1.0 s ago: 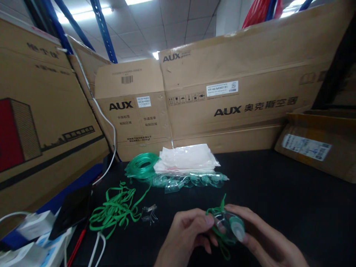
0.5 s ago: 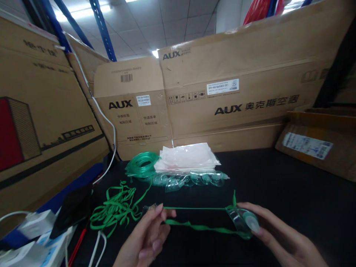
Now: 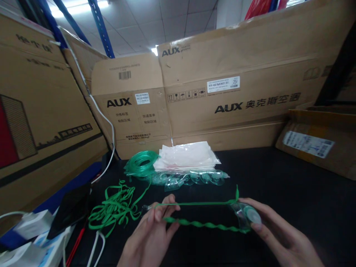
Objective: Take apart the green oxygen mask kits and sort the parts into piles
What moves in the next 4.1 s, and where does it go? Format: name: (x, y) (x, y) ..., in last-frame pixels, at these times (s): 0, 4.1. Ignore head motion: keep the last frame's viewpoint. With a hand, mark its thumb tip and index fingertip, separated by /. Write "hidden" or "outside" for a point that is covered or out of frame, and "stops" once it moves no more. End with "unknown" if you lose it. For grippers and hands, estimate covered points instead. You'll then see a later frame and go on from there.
green oxygen mask with elastic strap: (246, 216) (216, 204)
right hand: (244, 217)/(237, 201) (220, 207)/(216, 198)

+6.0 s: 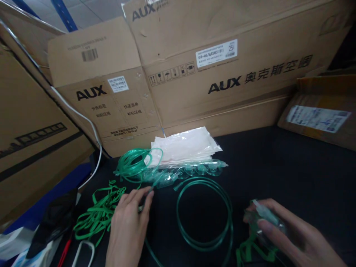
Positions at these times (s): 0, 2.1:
green oxygen mask with elastic strap: (264, 222) (278, 236)
coiled green oxygen tube: (204, 215) (213, 228)
left hand: (151, 192)/(153, 189) (176, 240)/(198, 240)
right hand: (253, 218)/(247, 217) (247, 222)/(238, 223)

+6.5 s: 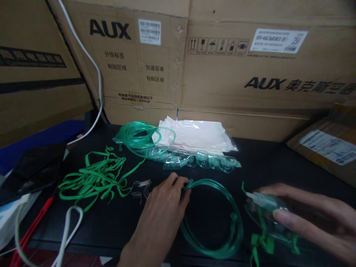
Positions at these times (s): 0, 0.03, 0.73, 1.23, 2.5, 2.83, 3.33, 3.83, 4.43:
green oxygen mask with elastic strap: (264, 208) (264, 208) (227, 185) (225, 188) (226, 186) (223, 186) (225, 185) (223, 185) (216, 192)
coiled green oxygen tube: (211, 218) (211, 218) (212, 217) (209, 211) (210, 214) (209, 214) (209, 213) (211, 209) (203, 199)
left hand: (186, 190)/(190, 183) (186, 190)/(190, 183) (193, 190)/(197, 185) (196, 188)/(203, 184) (205, 185)/(207, 186) (197, 188)/(203, 187) (203, 185)/(204, 183) (200, 182)/(204, 180) (189, 187)/(199, 188)

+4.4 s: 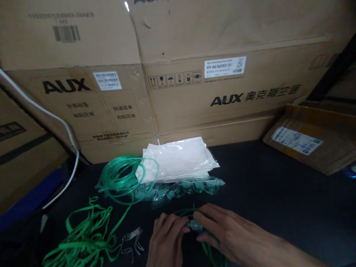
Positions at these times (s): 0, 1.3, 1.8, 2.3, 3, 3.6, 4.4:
green oxygen mask with elastic strap: (205, 226) (218, 235) (205, 219) (209, 222) (261, 236) (287, 223) (283, 217)
coiled green oxygen tube: (195, 237) (198, 246) (215, 266) outside (258, 260) (289, 251) (288, 240)
left hand: (179, 226)/(189, 224) (174, 223)/(179, 217) (177, 246)/(182, 251) (206, 260)/(205, 238) (230, 246)/(234, 212) (255, 216)/(250, 195) (212, 157)/(206, 151)
right hand: (200, 241)/(193, 228) (213, 259)/(201, 214) unknown

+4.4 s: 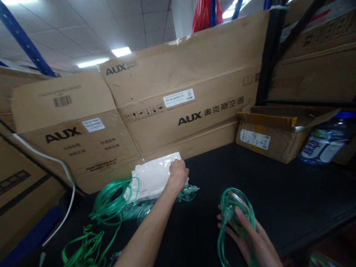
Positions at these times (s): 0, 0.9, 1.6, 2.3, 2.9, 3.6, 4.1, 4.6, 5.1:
green oxygen mask with elastic strap: (234, 208) (217, 202) (225, 203) (247, 214) (243, 204) (236, 160) (227, 156) stops
coiled green oxygen tube: (237, 226) (223, 225) (230, 231) (257, 244) (247, 213) (236, 162) (228, 158) stops
white and clear packaging pouch: (159, 174) (181, 182) (190, 181) (230, 200) (236, 199) (241, 168) (232, 162) (194, 169) (194, 169)
left hand: (187, 168)/(183, 163) (190, 195)/(197, 185) (223, 223)/(229, 221) (266, 237)/(266, 227) (275, 248)/(277, 240) unknown
right hand: (234, 206)/(226, 202) (212, 201)/(214, 187) (227, 208)/(227, 207) (287, 244)/(270, 234) (270, 253)/(277, 236) (253, 166)/(252, 164) (256, 164)/(253, 166) (190, 193)/(187, 182) (186, 195)/(181, 188)

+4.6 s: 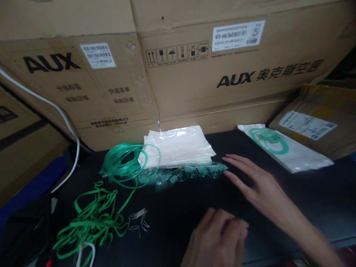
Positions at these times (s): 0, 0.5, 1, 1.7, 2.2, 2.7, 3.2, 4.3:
green oxygen mask without strap: (215, 171) (215, 166) (229, 190) (214, 216) stops
metal nose clip: hidden hidden hidden (136, 215) (141, 207) (137, 226) (136, 232) (137, 235)
left hand: (238, 232)/(249, 228) (190, 193)/(205, 167) (202, 197)/(204, 171) (132, 216)/(133, 211) (137, 207)/(135, 208) (131, 226)/(132, 220) (136, 235)/(134, 229) (128, 248)/(134, 239)
right hand: (227, 171)/(221, 158) (213, 171)/(206, 162) (225, 206)/(221, 188) (218, 228)/(205, 205) (221, 229)/(205, 206) (218, 228)/(207, 205) (219, 229)/(206, 206) (218, 226)/(207, 206)

